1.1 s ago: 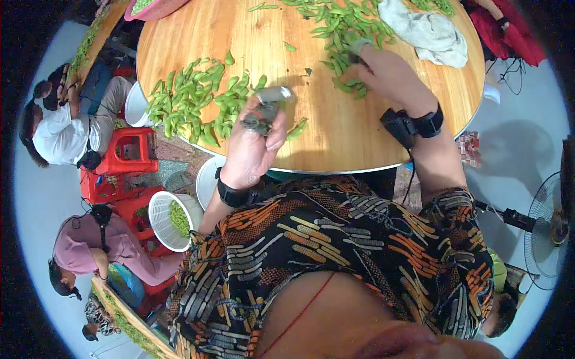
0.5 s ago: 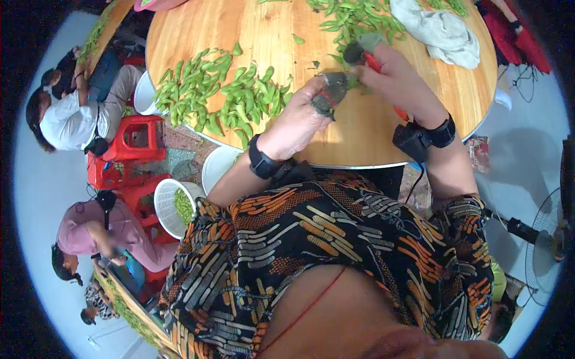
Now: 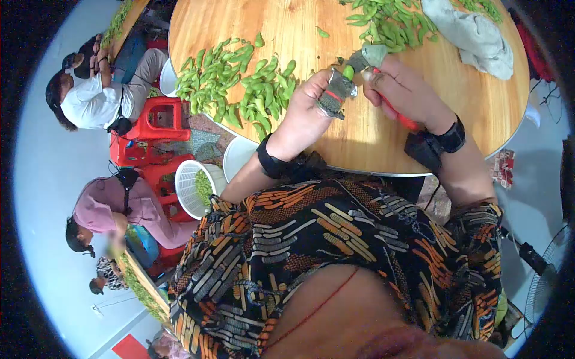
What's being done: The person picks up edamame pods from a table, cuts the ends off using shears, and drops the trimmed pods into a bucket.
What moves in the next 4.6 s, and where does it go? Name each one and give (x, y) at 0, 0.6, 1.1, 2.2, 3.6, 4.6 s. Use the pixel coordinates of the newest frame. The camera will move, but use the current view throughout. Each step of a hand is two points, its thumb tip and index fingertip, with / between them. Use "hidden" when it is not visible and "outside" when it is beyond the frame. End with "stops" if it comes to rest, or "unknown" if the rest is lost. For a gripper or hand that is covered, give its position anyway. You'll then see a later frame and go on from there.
green edamame pod: (349, 72) (353, 85) (353, 74) hidden (317, 66) (317, 66)
green edamame pod: hidden hidden hidden hidden (352, 74) (365, 81)
left hand: (347, 96)/(349, 90) (347, 108)/(349, 104) (349, 102)/(346, 95) (339, 89)/(342, 98) (346, 98)/(352, 89) (351, 110)/(346, 108)
right hand: (375, 74)/(367, 78) (371, 93)/(363, 89) (377, 85)/(366, 73) (368, 100)/(368, 99) (381, 80)/(382, 81) (377, 85)/(369, 85)

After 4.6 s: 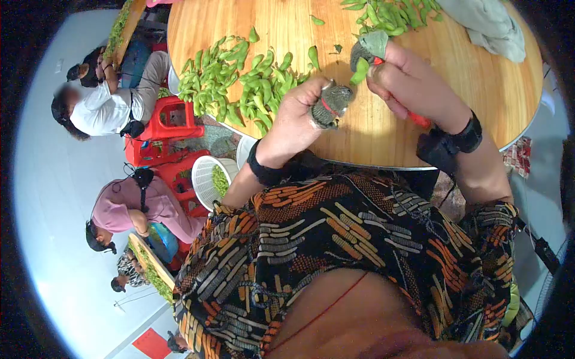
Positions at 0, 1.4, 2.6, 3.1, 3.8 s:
red-handled shears: (379, 64) (362, 77) (376, 68) (372, 76) (368, 91)
green edamame pod: (360, 71) (337, 84) hidden hidden hidden
green edamame pod: hidden (399, 57) (350, 71) (354, 77) hidden
left hand: (348, 104)/(343, 102) (318, 94)/(331, 100) (347, 94)/(351, 92) (343, 102)/(344, 97) (349, 102)/(346, 104)
right hand: (374, 75)/(365, 76) (355, 82)/(357, 78) (378, 72)/(380, 77) (373, 85)/(376, 92) (365, 89)/(355, 81)

